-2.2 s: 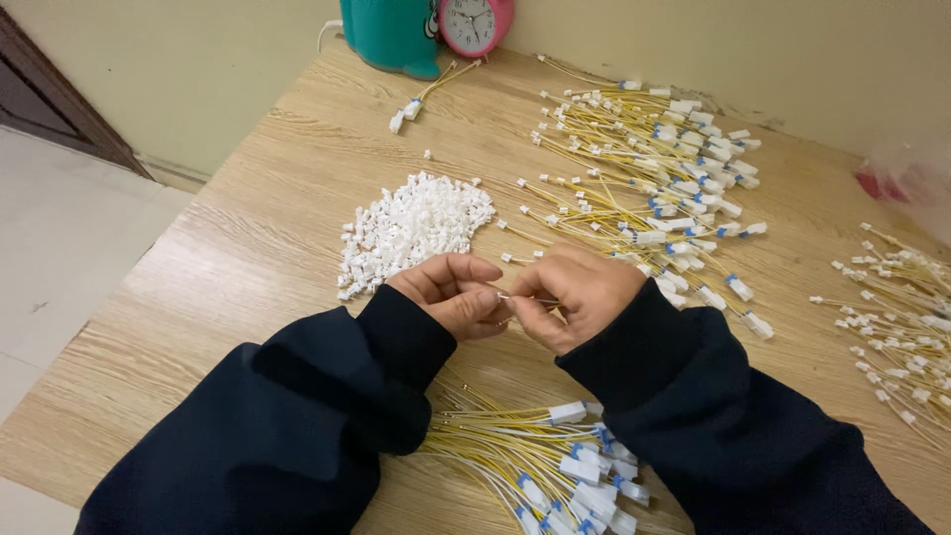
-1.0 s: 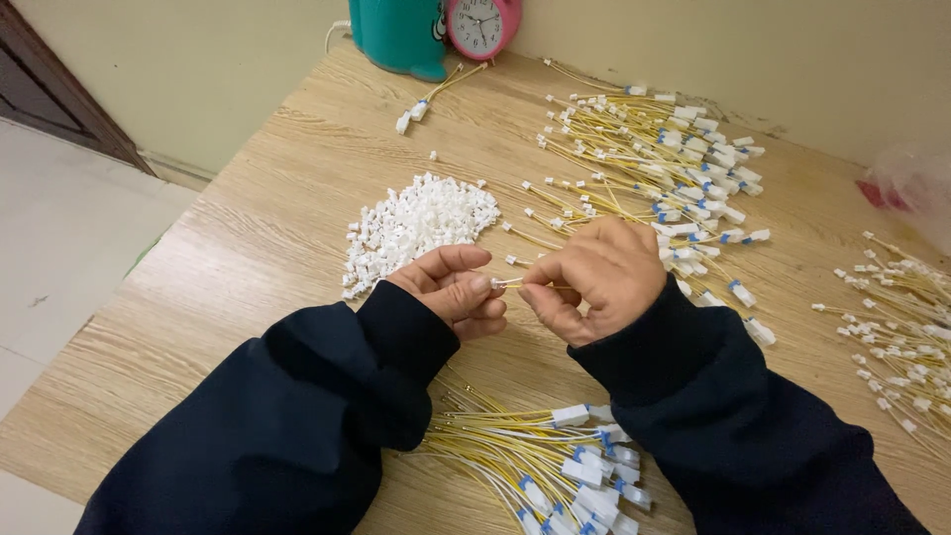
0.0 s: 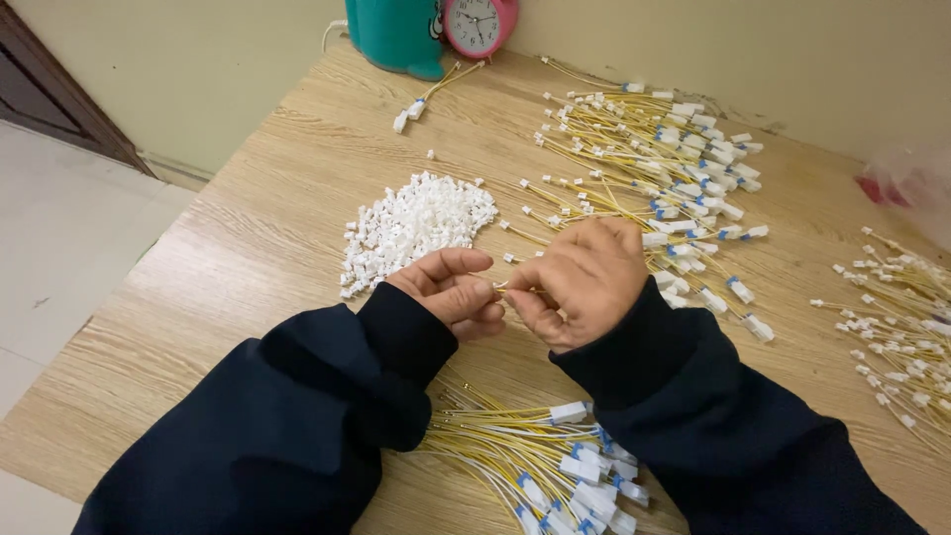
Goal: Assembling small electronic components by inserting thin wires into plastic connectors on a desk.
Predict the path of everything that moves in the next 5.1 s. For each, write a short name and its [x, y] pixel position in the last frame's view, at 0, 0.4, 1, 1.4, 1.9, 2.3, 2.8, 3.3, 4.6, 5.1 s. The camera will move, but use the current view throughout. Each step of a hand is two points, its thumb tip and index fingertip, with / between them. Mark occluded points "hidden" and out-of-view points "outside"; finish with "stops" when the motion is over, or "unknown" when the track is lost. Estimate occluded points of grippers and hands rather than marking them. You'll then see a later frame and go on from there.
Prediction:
yellow and white wire pair with blue-white plug: [544, 293] [584, 284] [584, 284] [584, 284] [584, 284] [584, 284] hidden hidden hidden hidden
small white connector housing: [498, 288] [530, 283] [530, 283] [530, 283] [530, 283] [530, 283] [530, 283] hidden hidden hidden
yellow and white wire pair with blue-white plug: [508, 418] [508, 418] [491, 425] [502, 367] [508, 319] [504, 307] [564, 246] [538, 328] [487, 320] [502, 317]
left hand: [485, 289]/[484, 266] [462, 258]/[462, 231] [471, 266]/[477, 235] [457, 251]/[459, 221] [482, 278]/[479, 253] [473, 272]/[473, 253] [467, 246]/[444, 208] [547, 295]/[536, 294] [522, 302]/[517, 308] unknown
right hand: [507, 283]/[515, 289] [579, 264]/[585, 249] [567, 427]/[567, 410] [588, 391]/[593, 383] [586, 359]/[583, 355] [555, 373]/[547, 330] [594, 283]/[588, 269] [562, 341]/[555, 313] [557, 335]/[542, 324] unknown

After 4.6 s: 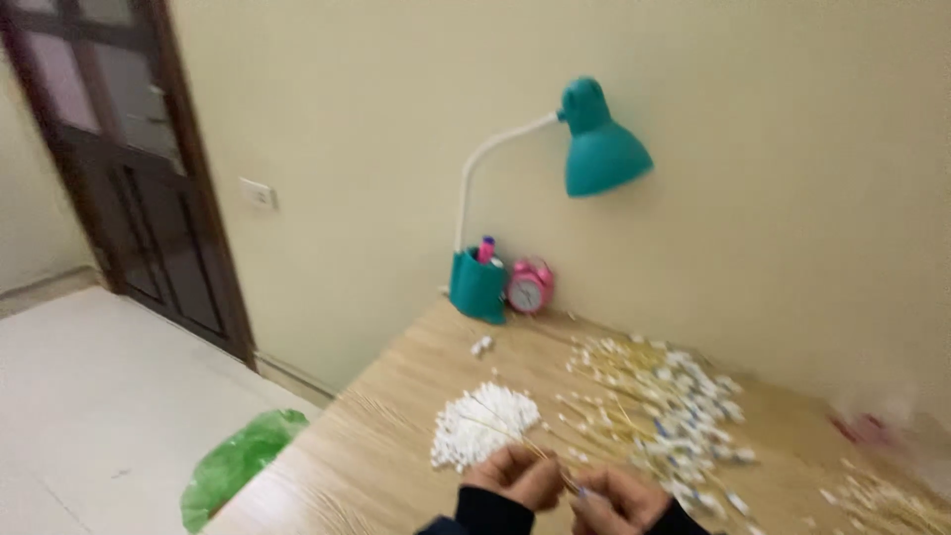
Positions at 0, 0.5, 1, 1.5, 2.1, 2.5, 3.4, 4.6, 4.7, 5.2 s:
yellow and white wire pair with blue-white plug: [535, 450] [545, 470] [553, 486] [567, 480] [553, 463] [563, 472] [566, 461] [565, 451] [578, 451] [575, 447]

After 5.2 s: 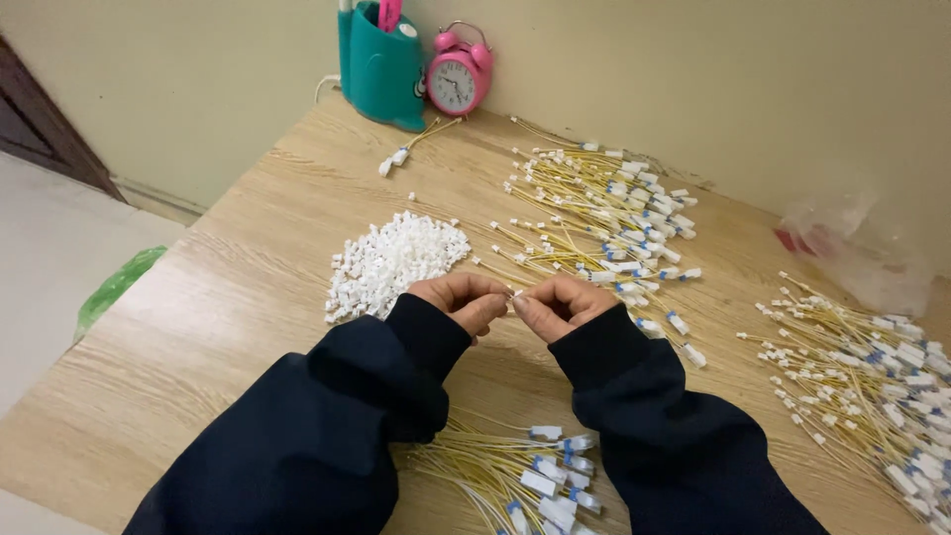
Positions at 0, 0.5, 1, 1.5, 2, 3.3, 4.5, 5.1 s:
yellow and white wire pair with blue-white plug: [517, 299] [518, 295] [508, 307] [512, 304] [522, 313] stops
small white connector housing: hidden [480, 283] [480, 288] [490, 292] [485, 293] [484, 299] stops
left hand: [501, 303]/[501, 294] [479, 287]/[487, 275] [474, 284]/[480, 278] [483, 290]/[489, 284] [481, 291]/[483, 278] [479, 293]/[477, 281] stops
right hand: [520, 295]/[520, 298] [522, 289]/[522, 299] [507, 308]/[508, 311] [509, 305]/[508, 305] [511, 308]/[509, 305] [516, 319]/[522, 323] [505, 317]/[507, 313] [505, 314]/[509, 321]

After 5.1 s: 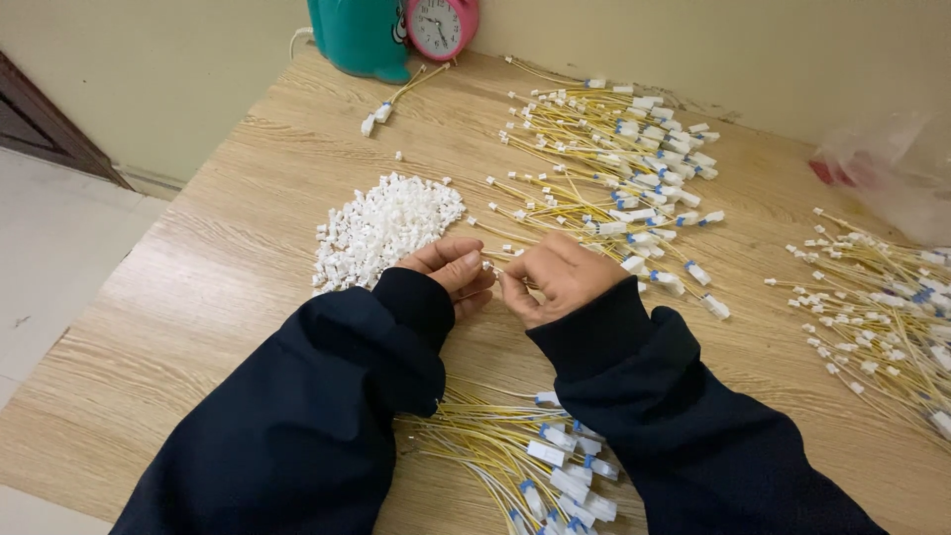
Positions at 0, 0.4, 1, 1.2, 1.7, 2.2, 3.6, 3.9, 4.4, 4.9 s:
yellow and white wire pair with blue-white plug: [523, 279] [523, 282] [523, 282] [522, 281] [523, 282] [522, 281] [513, 264] stops
small white connector housing: [487, 266] [489, 267] [486, 265] [487, 265] [489, 266] [491, 266] [482, 247] stops
left hand: [479, 258]/[477, 249] [479, 259]/[478, 249] [475, 257]/[477, 244] [476, 258]/[477, 244] [482, 260]/[479, 247] [485, 263]/[483, 248] [470, 243]/[467, 230] stops
right hand: [506, 275]/[510, 282] [508, 272]/[513, 280] [508, 272]/[513, 277] [510, 275]/[514, 279] [507, 270]/[511, 282] [506, 273]/[509, 278] [488, 264]/[492, 257] [491, 264]/[487, 260] [492, 259]/[491, 264] [494, 263]/[494, 272]

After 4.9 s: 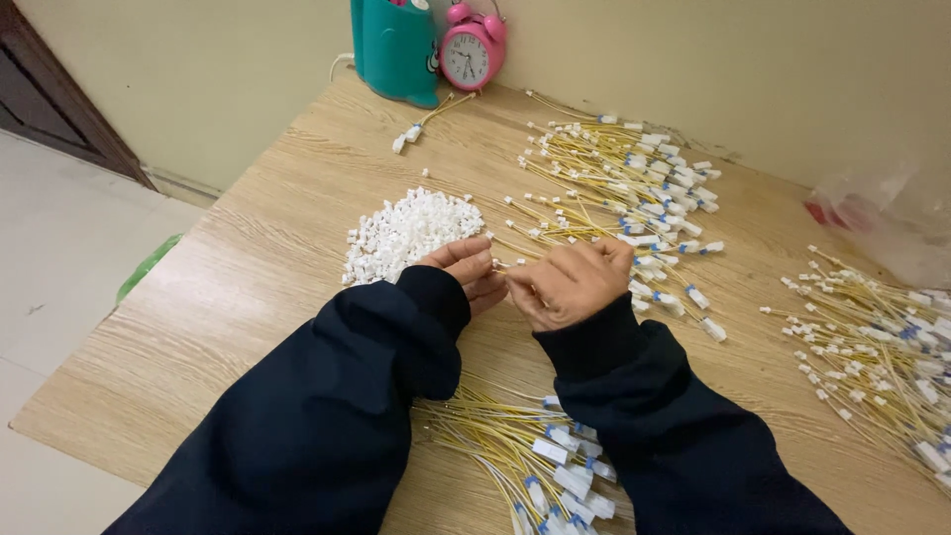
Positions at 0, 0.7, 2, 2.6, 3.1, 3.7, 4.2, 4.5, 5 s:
yellow and white wire pair with blue-white plug: [520, 275] [520, 276] [522, 279] [520, 282] [561, 292] [561, 292] hidden hidden hidden
small white connector housing: [496, 263] [496, 263] [498, 267] [500, 271] [512, 294] [512, 294] hidden hidden hidden
yellow and white wire pair with blue-white plug: [501, 389] [501, 389] [501, 389] [501, 389] [501, 389] [519, 322] [535, 260] [517, 285] [518, 277]
left hand: [488, 259]/[485, 247] [487, 260]/[485, 248] [489, 265]/[489, 250] [492, 268]/[490, 256] [467, 249]/[473, 235] [469, 240]/[464, 223] [516, 276]/[517, 247] [533, 294]/[523, 295] [504, 256]/[495, 266]
right hand: [512, 270]/[511, 278] [510, 270]/[516, 272] [523, 269]/[523, 282] [510, 275]/[516, 283] [564, 269]/[569, 246] [565, 360]/[571, 357] [570, 309]/[567, 310] [545, 312]/[546, 313] [561, 303]/[561, 303]

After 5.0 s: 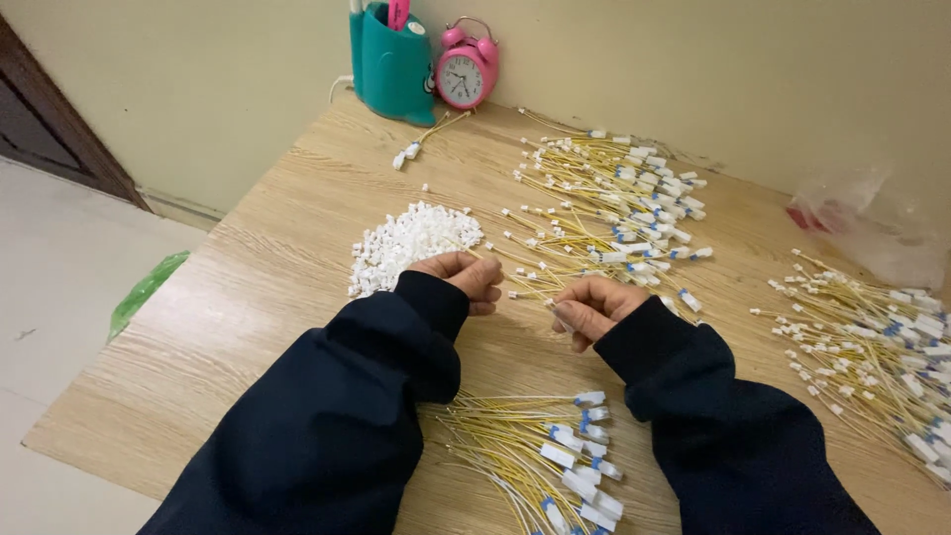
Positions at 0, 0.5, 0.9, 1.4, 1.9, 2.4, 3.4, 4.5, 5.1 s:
yellow and white wire pair with blue-white plug: [517, 284] [515, 288] [503, 275] [515, 294] [525, 292] [515, 290] [503, 261] [521, 268] [522, 267]
left hand: [502, 265]/[493, 274] [496, 258]/[488, 269] [498, 269]/[492, 271] [418, 241]/[421, 224] [454, 286]/[453, 276] [463, 255]/[460, 249] [466, 248]/[472, 235] [468, 254]/[476, 246] [468, 254]/[477, 247]
right hand: [558, 308]/[558, 309] [532, 292]/[530, 276] [504, 270]/[508, 275] [507, 292]/[514, 297] [524, 294]/[530, 287] [510, 283]/[514, 278] [506, 251]/[505, 246] [505, 263]/[506, 256] [509, 260]/[509, 260]

